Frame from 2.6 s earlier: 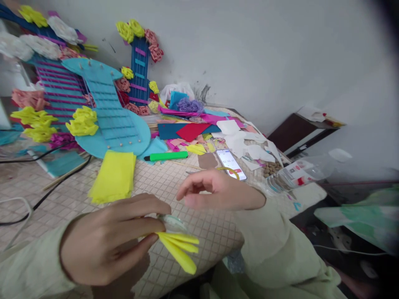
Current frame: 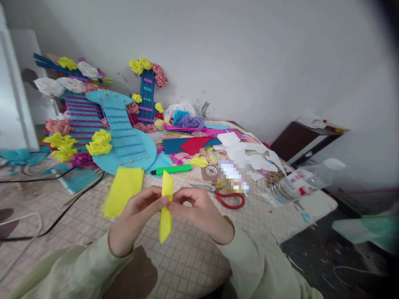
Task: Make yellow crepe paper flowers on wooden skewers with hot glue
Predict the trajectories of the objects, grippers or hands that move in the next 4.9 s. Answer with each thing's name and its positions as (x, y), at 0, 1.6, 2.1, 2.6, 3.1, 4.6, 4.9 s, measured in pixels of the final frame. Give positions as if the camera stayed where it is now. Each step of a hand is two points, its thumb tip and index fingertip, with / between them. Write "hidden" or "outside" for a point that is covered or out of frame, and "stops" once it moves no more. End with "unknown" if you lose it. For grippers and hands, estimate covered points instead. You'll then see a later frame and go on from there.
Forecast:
folded yellow crepe paper flower: (166, 206) (177, 190) (177, 188) (170, 184) (156, 164) (163, 173) (160, 172)
right hand: (167, 205)/(168, 208) (202, 185)/(197, 185) (192, 189)/(189, 187) (181, 187)/(176, 186) (177, 169)/(174, 149) unknown

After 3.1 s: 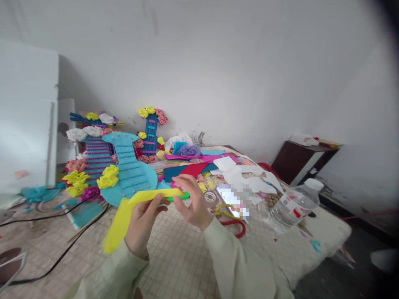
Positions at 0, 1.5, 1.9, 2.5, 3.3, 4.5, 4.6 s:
folded yellow crepe paper flower: (156, 194) (162, 202) (159, 201) (146, 196) (166, 214) (155, 234) (154, 234)
left hand: (163, 194)/(167, 196) (156, 205)/(161, 201) (154, 206)/(160, 201) (146, 202)/(150, 197) (168, 222)/(166, 239) (156, 238)/(157, 233) (156, 237)/(158, 233)

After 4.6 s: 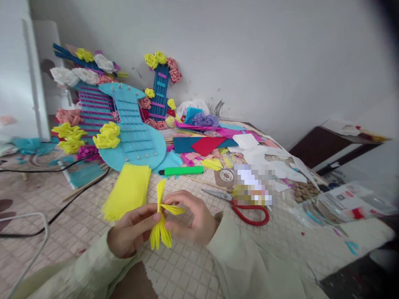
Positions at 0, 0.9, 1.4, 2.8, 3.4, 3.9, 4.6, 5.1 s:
folded yellow crepe paper flower: (161, 211) (162, 215) (164, 216) (172, 208) (170, 210) (164, 220) stops
left hand: (163, 215)/(165, 209) (166, 219)/(169, 210) (169, 222)/(173, 213) (168, 234)/(168, 206) (157, 228)/(167, 223) (156, 224)/(155, 226) (162, 222)/(157, 192) (161, 222)/(156, 201)
right hand: (166, 226)/(164, 205) (169, 219)/(161, 210) (166, 215)/(165, 212) (173, 205)/(171, 206) (171, 207)/(169, 207) (165, 219)/(165, 222) (165, 221)/(164, 225) (166, 220)/(166, 222)

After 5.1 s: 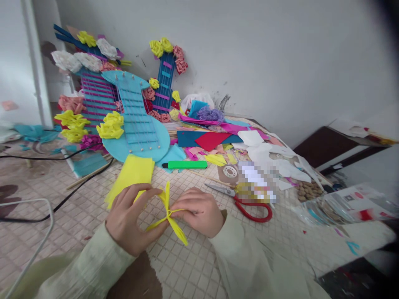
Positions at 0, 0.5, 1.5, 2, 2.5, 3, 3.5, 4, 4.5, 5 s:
folded yellow crepe paper flower: (168, 215) (168, 213) (168, 214) (167, 216) (170, 211) (168, 212) (168, 212) (181, 178) (183, 182) (183, 184)
left hand: (165, 214)/(161, 193) (164, 214)/(167, 210) (160, 215)/(168, 212) (159, 218)/(166, 217) (165, 218)/(167, 209) (159, 216)/(165, 211) (161, 217)/(165, 212) (163, 209)/(159, 184) (161, 211)/(167, 199) (162, 212)/(172, 203)
right hand: (171, 212)/(171, 214) (171, 212)/(171, 214) (173, 211)/(169, 214) (172, 213)/(168, 217) (174, 208)/(170, 210) (173, 209)/(168, 209) (172, 208)/(168, 209) (182, 198)/(183, 176) (189, 188)/(187, 181) (194, 188)/(188, 177)

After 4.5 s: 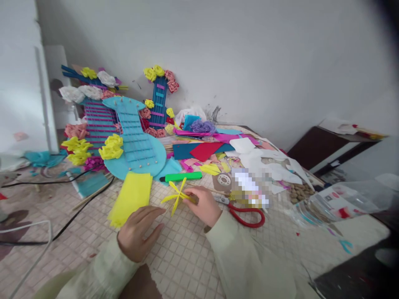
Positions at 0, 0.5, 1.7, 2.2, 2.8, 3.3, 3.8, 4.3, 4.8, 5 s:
folded yellow crepe paper flower: (180, 194) (179, 197) (178, 215) (180, 230) (184, 227) (165, 195) (165, 191) (180, 195) (180, 194) (174, 187)
wooden skewer: hidden hidden hidden (218, 192) (194, 178) (187, 187) (195, 166) (198, 165) (197, 159) (192, 161)
left hand: (160, 225)/(165, 212) (161, 226)/(169, 216) (178, 233)/(182, 209) (178, 235)/(179, 203) (182, 223)/(182, 207) (175, 192)/(175, 163) (181, 193)/(176, 182) (182, 190)/(177, 193) (182, 189)/(176, 193) (178, 187)/(173, 190)
right hand: (185, 200)/(183, 193) (190, 200)/(184, 190) (189, 214)/(177, 203) (218, 197)/(214, 194) (202, 180)/(200, 181) (183, 207)/(173, 188) (180, 187)/(183, 181) (183, 190)/(192, 186) (184, 186)/(184, 178) (184, 183)/(184, 178)

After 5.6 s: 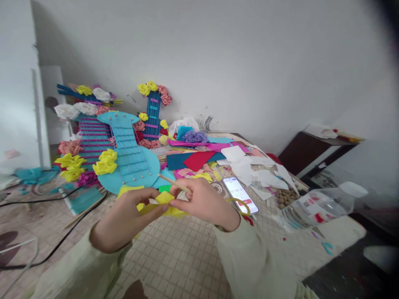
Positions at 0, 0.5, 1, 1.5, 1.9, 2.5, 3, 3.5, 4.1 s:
folded yellow crepe paper flower: (163, 205) (165, 205) (166, 210) (164, 213) (162, 210) (158, 210) (157, 214) (160, 217) (163, 219)
wooden skewer: (175, 184) (168, 190) (166, 193) (165, 194) (206, 166) (162, 168) (153, 193) (163, 194) (162, 196)
left hand: (168, 205)/(166, 209) (166, 199)/(166, 191) (169, 201)/(172, 196) (167, 197)/(172, 194) (164, 194)/(165, 196) (160, 193)/(161, 192) (160, 196)/(159, 195) (164, 198)/(165, 199) (166, 201)/(172, 195)
right hand: (172, 203)/(174, 201) (173, 195)/(176, 192) (175, 193)/(180, 199) (171, 199)/(166, 190) (206, 161)/(200, 162) (185, 192)/(184, 185) (188, 195)/(180, 194) (182, 198)/(180, 191) (173, 194)/(162, 196)

